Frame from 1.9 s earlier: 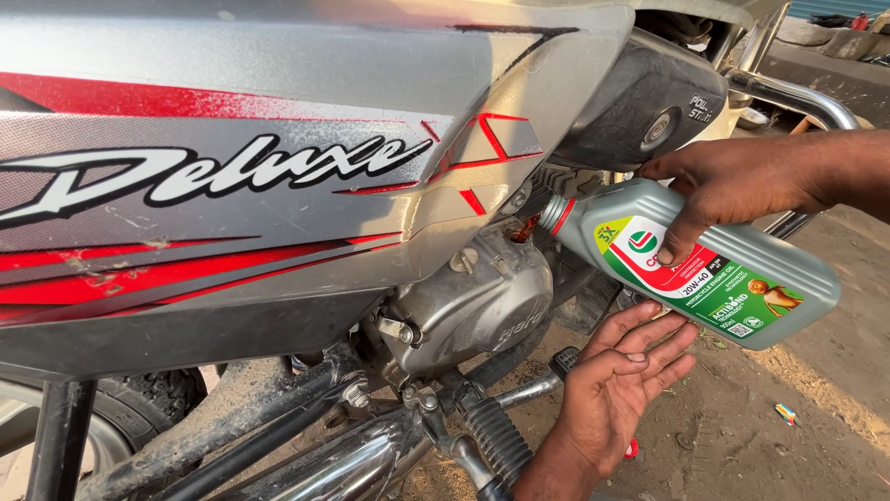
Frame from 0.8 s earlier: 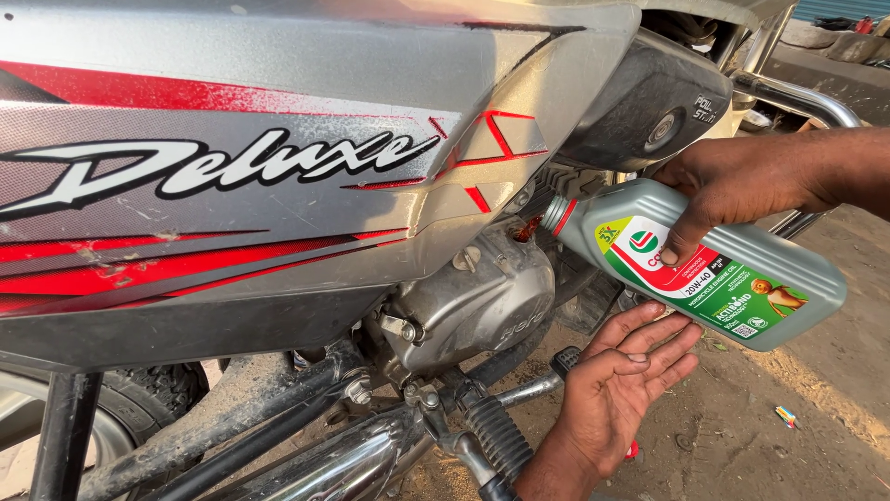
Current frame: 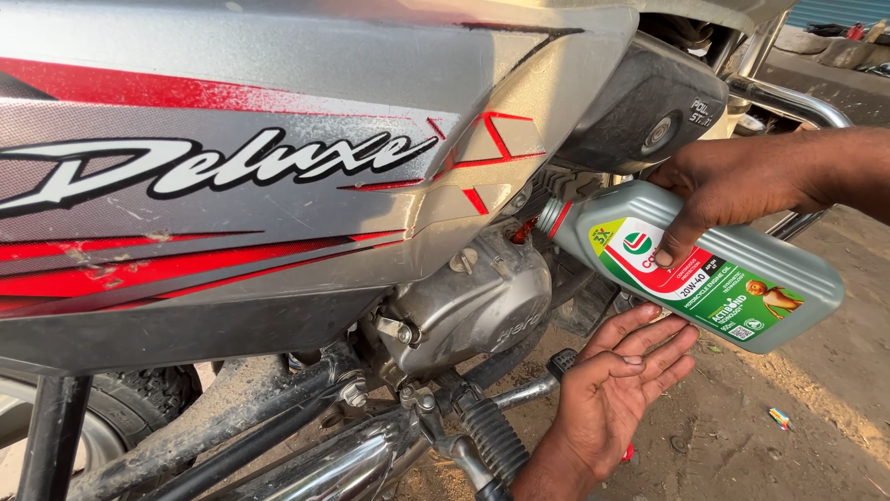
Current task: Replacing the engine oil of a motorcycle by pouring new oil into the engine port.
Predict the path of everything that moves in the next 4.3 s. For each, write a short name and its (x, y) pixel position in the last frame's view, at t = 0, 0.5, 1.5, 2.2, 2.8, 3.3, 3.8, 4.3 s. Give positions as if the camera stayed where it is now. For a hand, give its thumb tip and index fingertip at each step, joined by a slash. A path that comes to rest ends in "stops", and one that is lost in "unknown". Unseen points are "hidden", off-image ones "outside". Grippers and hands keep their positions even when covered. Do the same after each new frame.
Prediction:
right hand: (656, 270)/(651, 232) (658, 266)/(655, 230) (661, 264)/(658, 230) (656, 261)/(661, 225) (658, 259)/(655, 228) (655, 256)/(649, 225) (652, 256)/(648, 224) (649, 252)/(647, 223)

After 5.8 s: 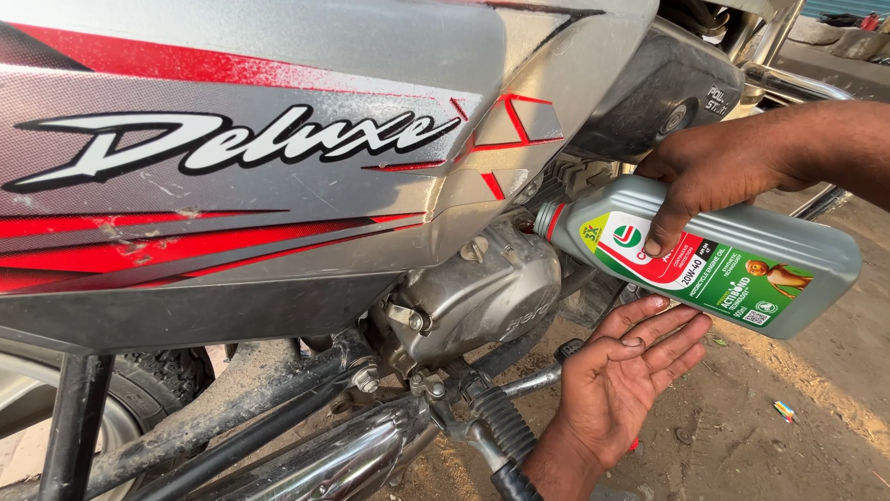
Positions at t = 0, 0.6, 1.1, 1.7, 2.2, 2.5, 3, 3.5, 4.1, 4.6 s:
gray Castrol engine oil bottle: (706, 256) (700, 266) (719, 271) (715, 269) (698, 252) (687, 234) (690, 230) (685, 240) (695, 239) (683, 234)
left hand: (634, 341)/(662, 303) (632, 332)/(654, 298) (666, 287)/(701, 294) (670, 274)/(709, 294) (653, 260)/(694, 284) (634, 249)/(686, 270) (627, 251)/(690, 266) (625, 249)/(693, 260) (690, 388)/(700, 378) (762, 477)/(764, 460)
right hand: (652, 254)/(643, 219) (695, 261)/(682, 227) (787, 249)/(775, 215) (679, 253)/(693, 211) (635, 247)/(674, 184) (718, 264)/(737, 183) (740, 258)/(775, 173) (738, 274)/(754, 199) (705, 267)/(748, 198) (672, 280)/(738, 167)

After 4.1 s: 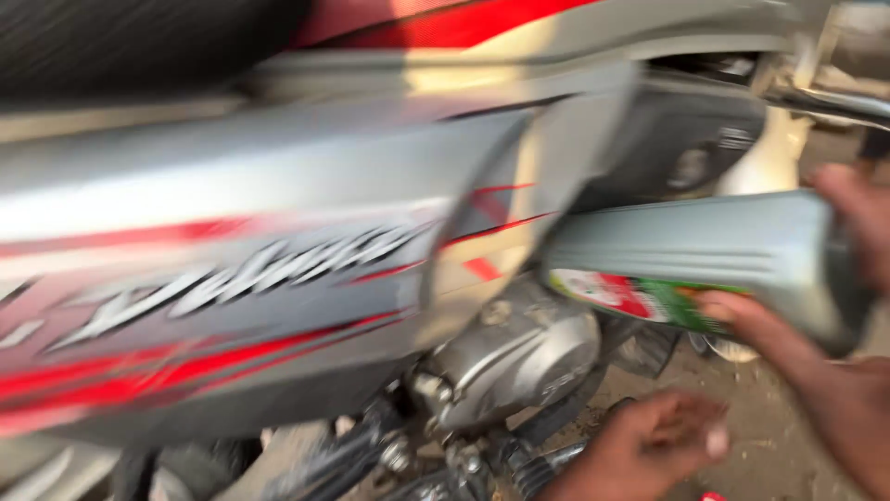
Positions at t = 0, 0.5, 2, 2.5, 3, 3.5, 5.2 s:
gray Castrol engine oil bottle: (709, 264) (678, 282) (657, 260) (646, 268) (652, 262) (691, 237) (683, 241)
left hand: (705, 436)/(723, 416) outside/(807, 500) (608, 280)/(651, 255) (619, 299)/(654, 265) (615, 291)/(670, 257) (648, 444)/(633, 411) (693, 421)/(657, 408)
right hand: (719, 301)/(777, 211) (668, 332)/(747, 199) (686, 320)/(668, 296) (698, 316)/(684, 300) (703, 309)/(686, 300) (702, 284)/(779, 150) (691, 296)/(686, 262)

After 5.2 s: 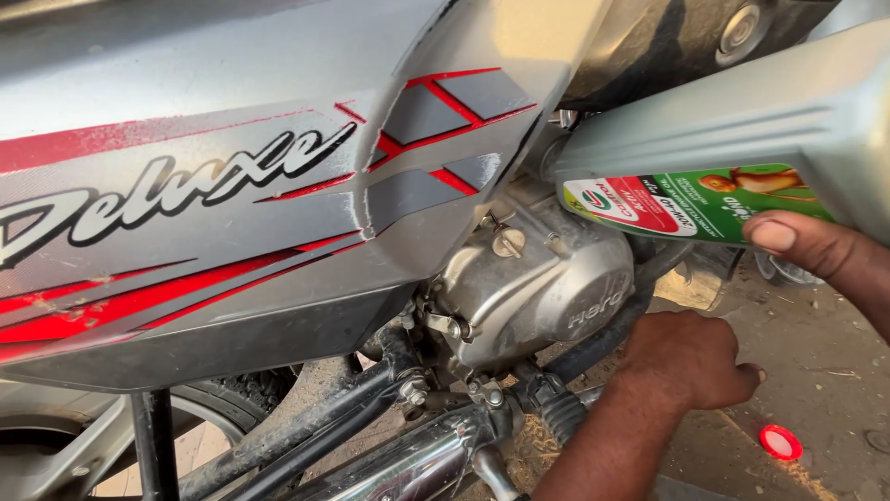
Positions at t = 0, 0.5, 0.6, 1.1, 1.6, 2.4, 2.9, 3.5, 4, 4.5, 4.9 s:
gray Castrol engine oil bottle: (737, 153) (732, 144) (730, 145) (723, 147) (717, 159) (753, 165) (730, 178) (741, 139) (749, 147) (753, 152) (772, 157)
left hand: (758, 385)/(710, 369) (761, 382)/(713, 369) (760, 381)/(712, 371) (761, 380)/(715, 364) (752, 376)/(708, 366) (754, 363)/(711, 352) (745, 357)/(704, 348) (756, 358)/(719, 355) (760, 365)/(723, 361) (764, 368)/(725, 359) (760, 362)/(723, 356)

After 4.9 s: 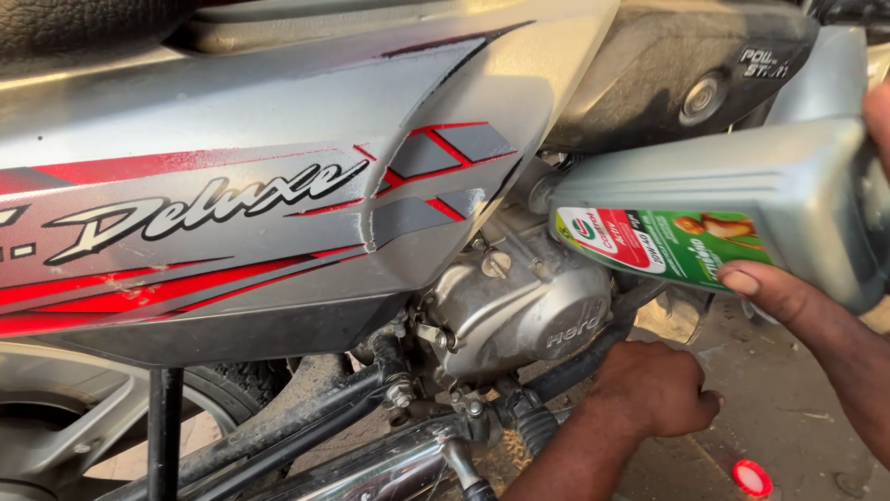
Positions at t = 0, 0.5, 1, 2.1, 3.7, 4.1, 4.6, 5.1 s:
gray Castrol engine oil bottle: (716, 216) (731, 213) (732, 224) hidden hidden (663, 227) (653, 227) (660, 224)
right hand: (729, 284)/(778, 178) (783, 291)/(754, 267) (760, 276)/outside unknown

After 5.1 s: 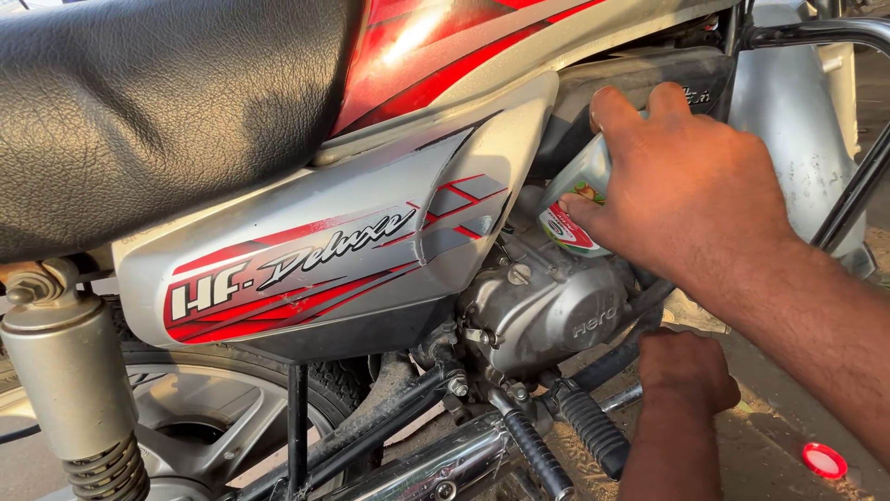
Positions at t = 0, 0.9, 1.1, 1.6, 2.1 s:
gray Castrol engine oil bottle: (591, 188) (604, 189) (608, 192) (632, 192) (814, 331)
left hand: (719, 382)/(703, 369) (721, 379)/(702, 366) (725, 382)/(704, 368) (731, 380)/(707, 368) (789, 387)/(772, 358)
right hand: (572, 214)/(620, 115) (591, 216)/(633, 108) (597, 217)/(638, 112) (631, 224)/(684, 130) (814, 388)/(869, 337)

